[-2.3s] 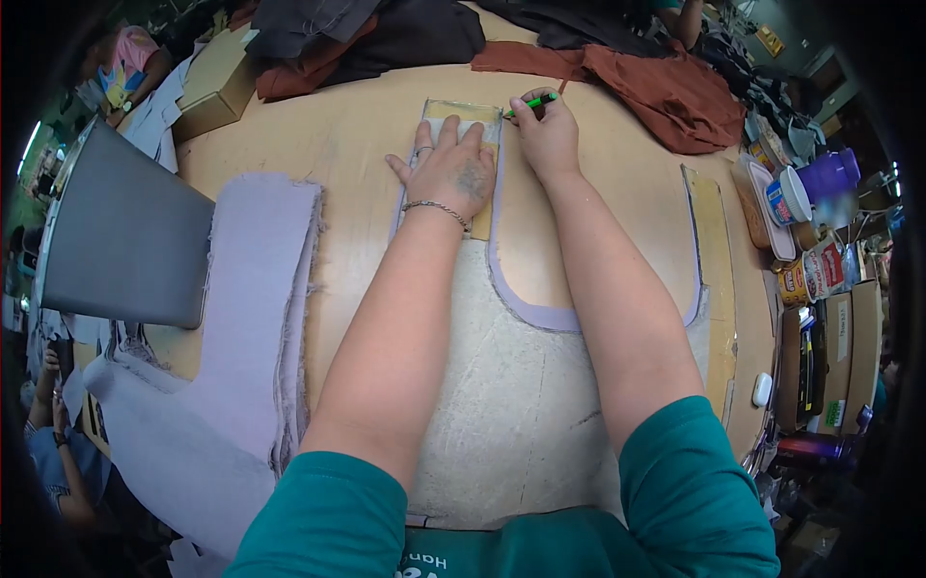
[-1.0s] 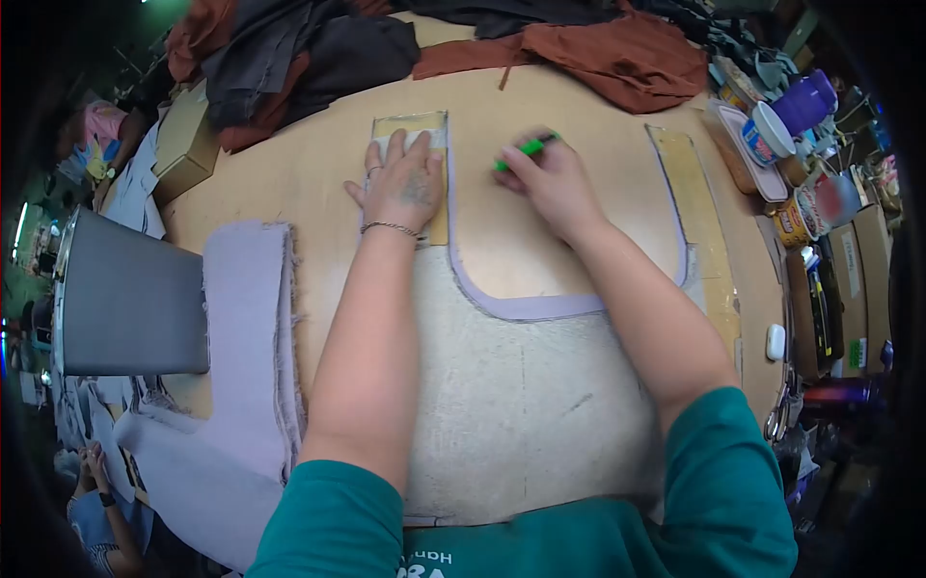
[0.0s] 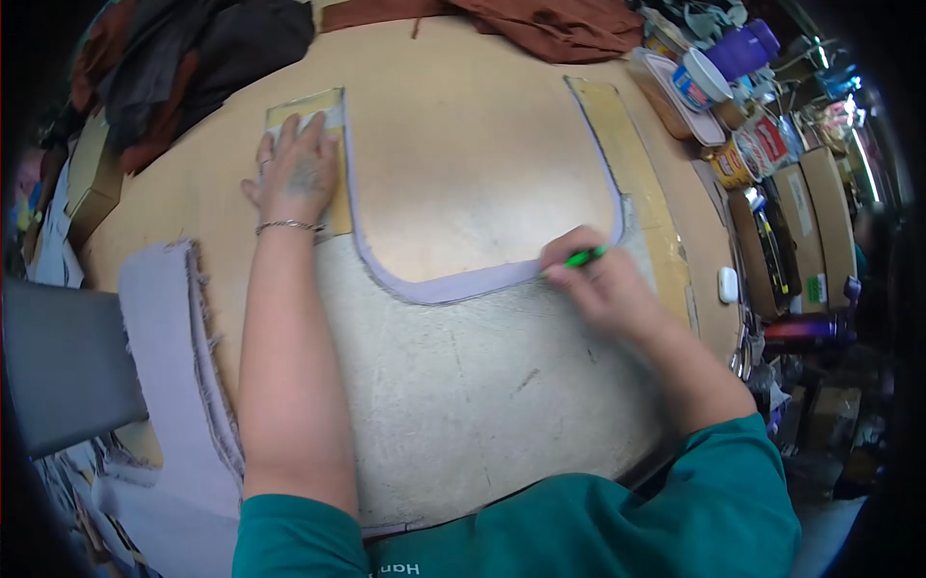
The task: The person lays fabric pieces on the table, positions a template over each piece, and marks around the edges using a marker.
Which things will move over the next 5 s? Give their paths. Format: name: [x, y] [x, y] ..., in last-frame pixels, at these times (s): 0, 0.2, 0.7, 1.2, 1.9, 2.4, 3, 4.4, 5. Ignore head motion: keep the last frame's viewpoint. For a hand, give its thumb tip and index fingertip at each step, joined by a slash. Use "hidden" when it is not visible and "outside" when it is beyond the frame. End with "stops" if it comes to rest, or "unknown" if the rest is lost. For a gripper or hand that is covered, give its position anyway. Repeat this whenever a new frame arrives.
green marker: [579, 260] [647, 202] [536, 25] [357, 72] [643, 183] [636, 66] [626, 56] [615, 66] [583, 54]
bag-shaped template with yellow tape: [492, 383] [506, 380] [499, 373] [501, 373] [504, 373] [495, 382] [597, 339] [578, 338] [576, 336]
right hand: [552, 277]/[561, 266] [633, 207]/[637, 203] [510, 26]/[518, 28] [337, 86]/[350, 82] [630, 189]/[635, 187] [629, 54]/[623, 59] [625, 70]/[625, 66] [604, 78]/[611, 75] [577, 45]/[574, 52]

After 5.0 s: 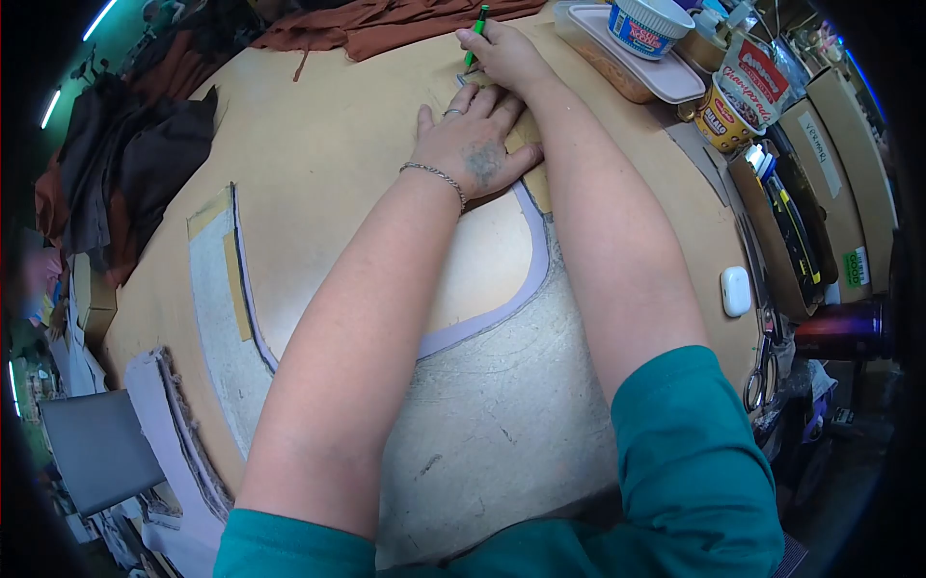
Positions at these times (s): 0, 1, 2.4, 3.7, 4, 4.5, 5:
green marker: [475, 38] [569, 94] [738, 452] [716, 335] [716, 351] [753, 475] [708, 397]
bag-shaped template with yellow tape: [477, 419] [482, 419] [519, 408] [550, 442] [525, 481] [506, 496] [491, 518]
left hand: [539, 149]/[515, 91] [552, 182]/[510, 97] [554, 177]/[520, 96] [638, 314]/[628, 251] [669, 463]/[675, 382] [623, 455]/[616, 406] [273, 509]/[258, 492]
right hand: [458, 32]/[468, 39] [561, 96]/[561, 100] [729, 446]/[734, 436] [709, 333]/[706, 329] [708, 361]/[708, 354] [750, 479]/[745, 473] [687, 411]/[696, 394]

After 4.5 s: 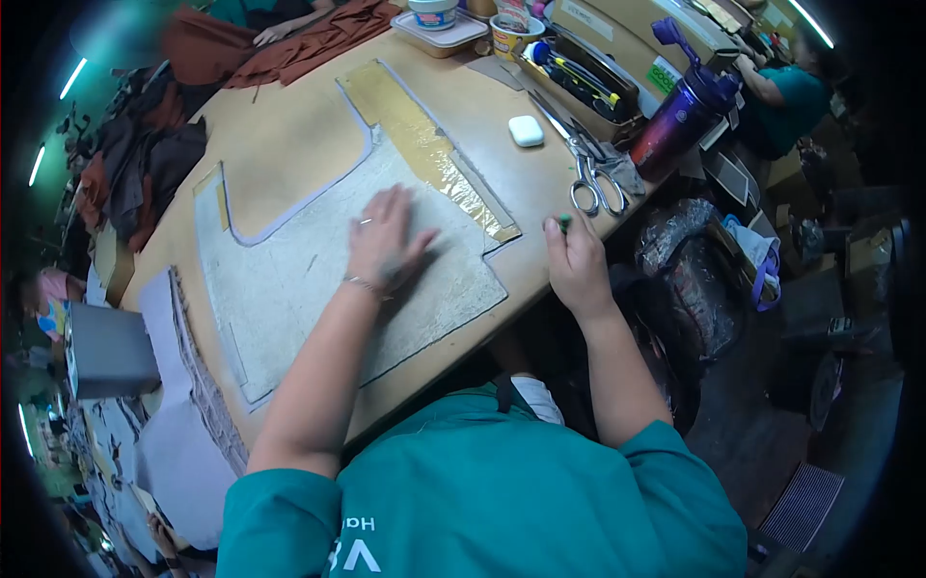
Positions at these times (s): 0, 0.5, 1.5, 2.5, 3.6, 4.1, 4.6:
green marker: [563, 224] [509, 194] hidden hidden [512, 150] [512, 149] [526, 137]
bag-shaped template with yellow tape: [344, 260] [344, 293] [366, 395] [641, 1] [501, 36] stops
lavender fabric piece: [307, 202] [307, 202] [307, 202] [307, 202] [343, 276] [293, 319] [173, 545]
left hand: [430, 233]/[404, 192] [223, 338]/[219, 344] [176, 358]/[196, 324] [243, 357]/[214, 355] [241, 348]/[230, 355] [162, 347]/[169, 319] outside
right hand: [555, 224]/[553, 225] [486, 203]/[505, 199] [696, 259]/[672, 231] [784, 110]/[764, 100] [501, 150]/[505, 152] [502, 149]/[507, 148] [511, 140]/[514, 140]

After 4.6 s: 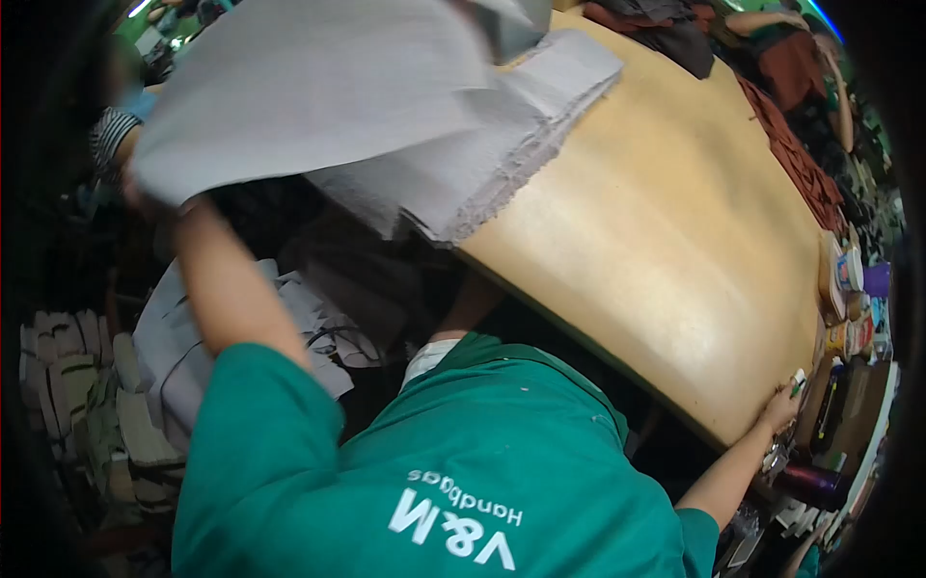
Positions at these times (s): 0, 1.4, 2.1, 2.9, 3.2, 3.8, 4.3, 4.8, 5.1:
green marker: [796, 387] [787, 390] [787, 390] [786, 389] [786, 391] [785, 388] [785, 387] [786, 383] [764, 419]
lavender fabric piece: [311, 94] [221, 309] stops
lavender fabric piece: [434, 173] [434, 173] [401, 110] [386, 98] [371, 88] [421, 41] [690, 318] [700, 321] [678, 303]
left hand: [158, 150]/[156, 148] [534, 145]/[512, 129] [524, 135]/[513, 131] [525, 114]/[490, 119] [345, 38]/[339, 52] outside [678, 289]/[673, 245] [641, 293]/[659, 264] [626, 207]/[609, 177]
right hand: [794, 378]/[790, 378] [786, 381]/[786, 384] [785, 381]/[784, 384] [785, 381]/[785, 383] [785, 381]/[784, 384] [784, 380]/[783, 385] [786, 377]/[783, 382] [781, 371]/[786, 381] [765, 404]/[761, 408]

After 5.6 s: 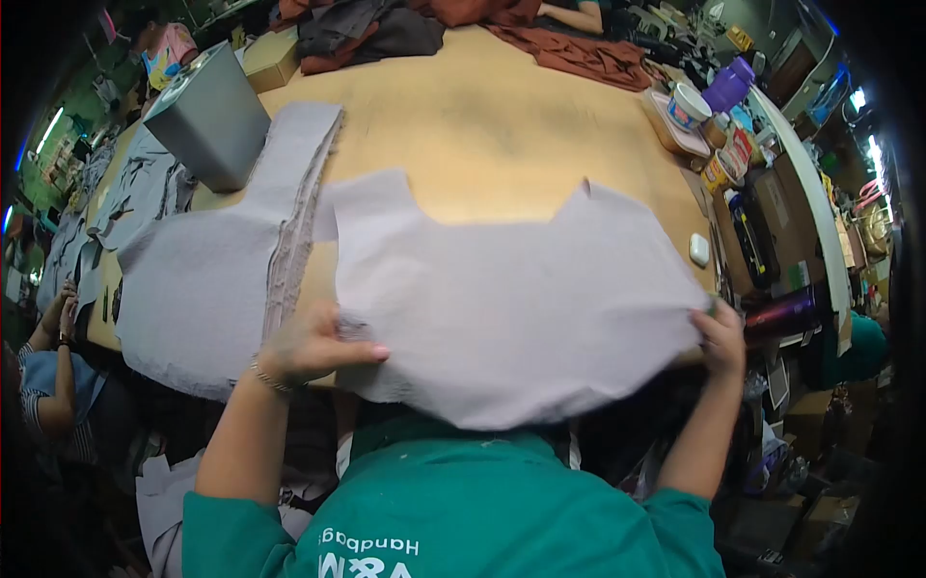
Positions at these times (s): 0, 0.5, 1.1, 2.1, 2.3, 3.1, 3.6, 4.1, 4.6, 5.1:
green marker: [713, 308] [753, 102] [665, 223] [662, 261] [668, 267] [664, 296] [789, 386] [830, 379] hidden hidden
bag-shaped template with yellow tape: [810, 181] [810, 181] [810, 181] [810, 181] [810, 181] [810, 181] [810, 181] [810, 181] [824, 217] [852, 236]
lavender fabric piece: [506, 311] outside [498, 189] [503, 236] [506, 245] stops
left hand: [378, 353]/[378, 335] outside [354, 195]/[356, 197] [345, 261]/[338, 237] [347, 267]/[342, 244] [365, 273]/[355, 249] [464, 306]/[455, 262] [499, 327]/[493, 277] unknown
right hand: [699, 311]/[699, 300] [754, 81]/[752, 83] [644, 218]/[649, 225] [650, 269]/[662, 258] [652, 272]/[667, 263] [656, 284]/[657, 295] [803, 362]/[797, 351] [860, 364]/[846, 351] [852, 329]/[846, 318] [869, 370]/[869, 353]

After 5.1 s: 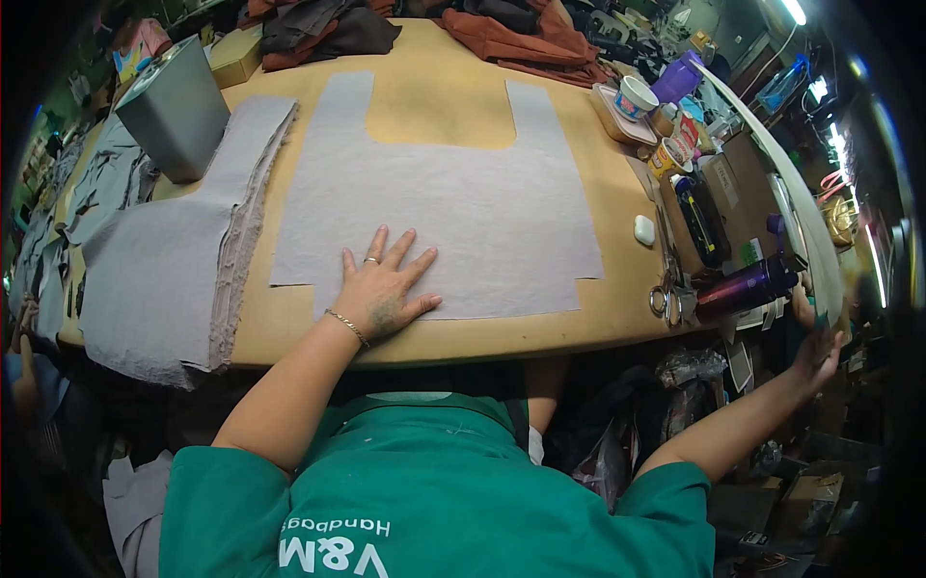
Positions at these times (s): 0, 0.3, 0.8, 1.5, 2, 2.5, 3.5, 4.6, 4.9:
green marker: hidden hidden hidden [621, 234] [603, 225] [604, 221] [604, 223] [604, 222] [601, 209]
bag-shaped template with yellow tape: [799, 195] [813, 216] [640, 221] [442, 235] [445, 224] [446, 226] [444, 227] [443, 224] [449, 214]
right hand: [836, 338]/[834, 322] [848, 388]/[845, 378] [809, 378]/[811, 359] [600, 237]/[595, 230] [583, 227]/[598, 227] [580, 227]/[599, 231] [581, 228]/[600, 230] [582, 227]/[599, 229] [585, 213]/[603, 215]

